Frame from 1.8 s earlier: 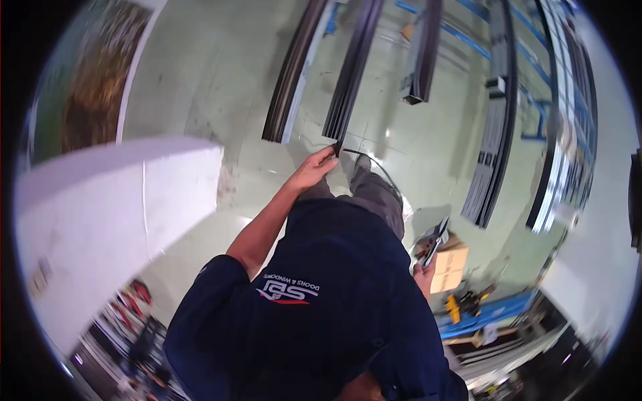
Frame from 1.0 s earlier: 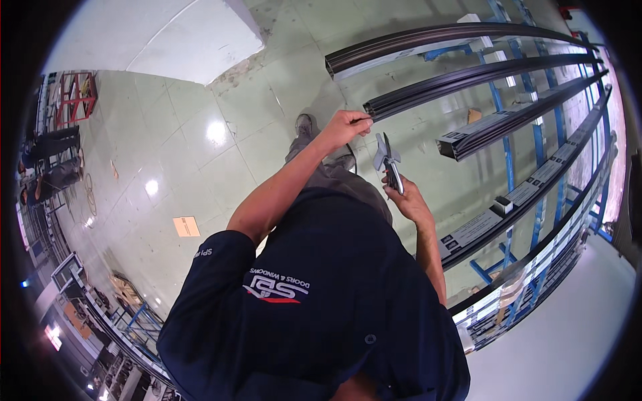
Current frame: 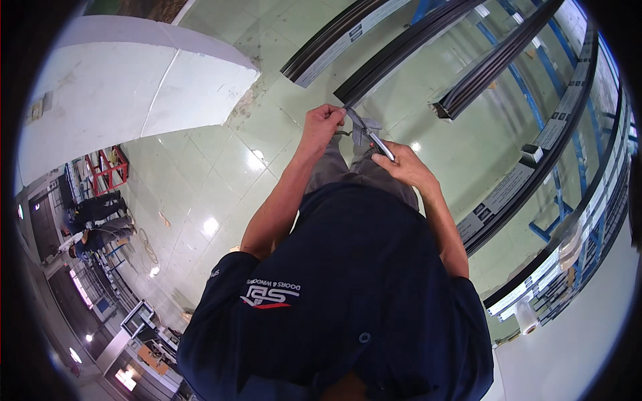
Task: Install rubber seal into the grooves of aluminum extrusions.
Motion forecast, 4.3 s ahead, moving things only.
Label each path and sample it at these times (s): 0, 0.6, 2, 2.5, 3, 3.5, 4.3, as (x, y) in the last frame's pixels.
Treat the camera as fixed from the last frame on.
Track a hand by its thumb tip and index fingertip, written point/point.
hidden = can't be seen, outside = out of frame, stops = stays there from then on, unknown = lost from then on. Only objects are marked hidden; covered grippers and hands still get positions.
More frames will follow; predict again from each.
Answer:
metal cutting shears: (368, 132) (366, 131) (364, 129) (366, 137) (404, 149) (390, 172) (270, 230)
black rubber seal strip: (343, 132) (342, 133) (343, 133) (342, 132) (353, 142) (367, 137) (325, 203)
left hand: (343, 111)/(345, 114) (345, 112)/(344, 117) (345, 112)/(345, 115) (337, 114)/(339, 118) (335, 118)/(345, 127) (349, 126)/(345, 139) (281, 222)/(280, 223)
right hand: (374, 158)/(375, 147) (373, 156)/(375, 145) (370, 150)/(374, 143) (376, 156)/(382, 153) (385, 165)/(385, 158) (363, 172)/(367, 166) (258, 237)/(268, 232)

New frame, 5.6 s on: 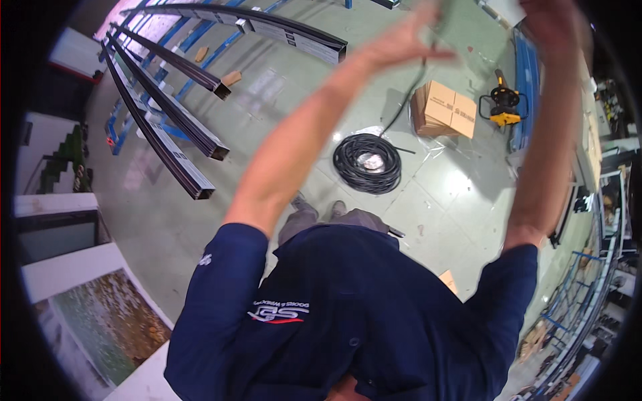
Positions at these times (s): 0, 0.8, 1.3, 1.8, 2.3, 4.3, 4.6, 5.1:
black rubber seal strip: (423, 68) (480, 127) (510, 127) (530, 128) (393, 182) (106, 146) (89, 123) (99, 99)
left hand: (451, 50)/(442, 11) (618, 103)/(600, 90) outside (477, 178)/(478, 134) (344, 219)/(339, 213) unknown
right hand: (557, 20)/(528, 5) (452, 125)/(451, 84) unknown

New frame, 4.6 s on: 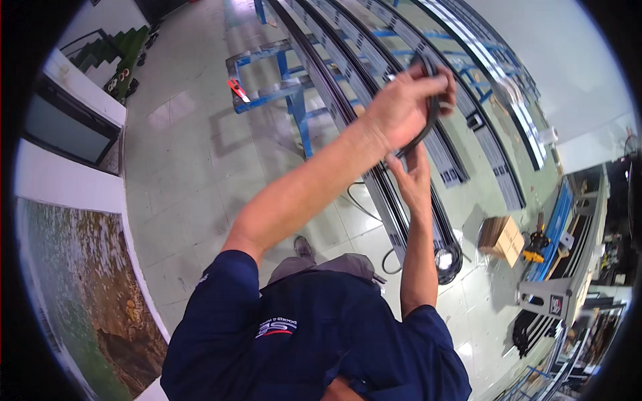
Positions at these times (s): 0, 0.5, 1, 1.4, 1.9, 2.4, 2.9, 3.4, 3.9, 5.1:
black rubber seal strip: (429, 118) (338, 45) (229, 31) (223, 36) outside outside outside outside outside outside
left hand: (439, 73)/(449, 77) outside outside outside outside outside outside outside outside outside
right hand: (389, 157)/(408, 128) (434, 181)/(429, 188) (404, 120)/(409, 129) (358, 94)/(370, 95) outside outside outside outside outside outside

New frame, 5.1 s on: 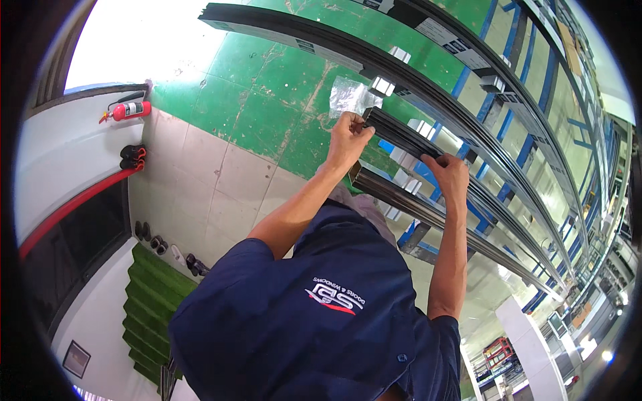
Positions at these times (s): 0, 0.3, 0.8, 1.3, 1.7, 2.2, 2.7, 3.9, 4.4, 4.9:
black rubber seal strip: (401, 138) (403, 138) (409, 139) (415, 143) (424, 149) (460, 181) (478, 193) (457, 178) (448, 169) (443, 164)
left hand: (372, 129)/(362, 124) (374, 130)/(366, 126) (378, 149)/(373, 128) (390, 183)/(404, 157) (394, 182)/(412, 161) (390, 173)/(406, 154) (443, 203)/(459, 184) (414, 176)/(426, 155) (370, 143)/(369, 120) (356, 127)/(355, 113)
right hand: (425, 157)/(436, 167) (423, 158)/(438, 168) (420, 157)/(436, 168) (418, 157)/(434, 166) (421, 158)/(435, 164) (488, 212)/(491, 213) (485, 204)/(490, 209) (486, 205)/(491, 208) (489, 204)/(493, 212) (490, 206)/(495, 215)

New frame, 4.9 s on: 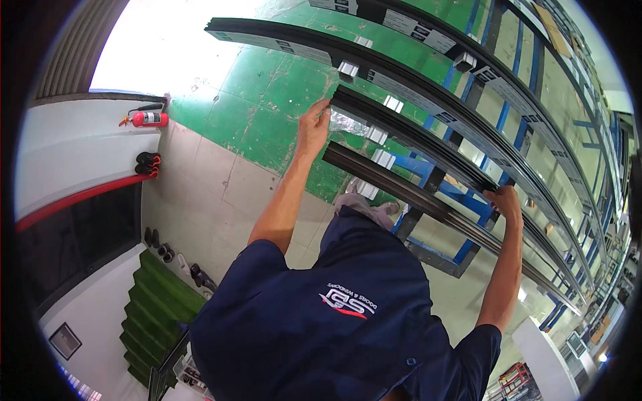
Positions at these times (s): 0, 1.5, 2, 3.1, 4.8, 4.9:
black rubber seal strip: (421, 143) (527, 228) (525, 223) (534, 235) (552, 263) (553, 264)
left hand: (328, 110)/(328, 100) (451, 196)/(469, 180) (451, 198)/(468, 181) (517, 244)/(526, 231) (526, 254)/(537, 245) (526, 254)/(537, 244)
right hand: (485, 193)/(493, 203) (544, 250)/(544, 252) (539, 243)/(542, 248) (542, 245)/(544, 250) (555, 272)/(554, 270) (559, 275)/(558, 274)

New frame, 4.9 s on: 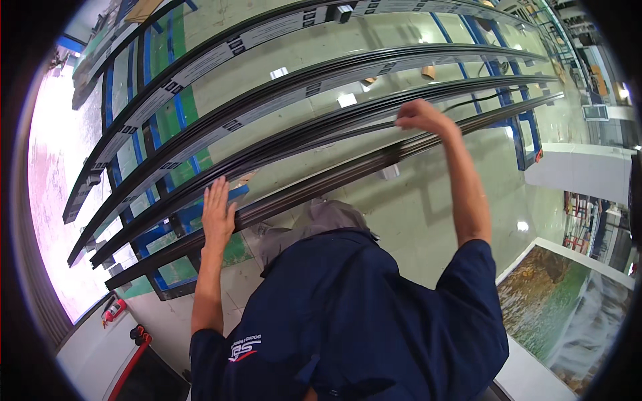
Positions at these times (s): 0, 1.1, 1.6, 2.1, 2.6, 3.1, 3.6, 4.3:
black rubber seal strip: (329, 141) (416, 106) (412, 104) (358, 119) (329, 128) (328, 128) (331, 126) (350, 122)
left hand: (233, 205)/(228, 183) (418, 147)/(418, 117) (406, 136)/(404, 112) (306, 171)/(299, 149) (253, 193)/(246, 175) (225, 204)/(217, 186) stops
right hand: (389, 127)/(392, 125) (424, 107)/(432, 104) (427, 102)/(438, 100) (427, 100)/(438, 100) (429, 101)/(442, 99) (423, 102)/(444, 96) (412, 107)/(432, 103) (456, 97)/(459, 99)

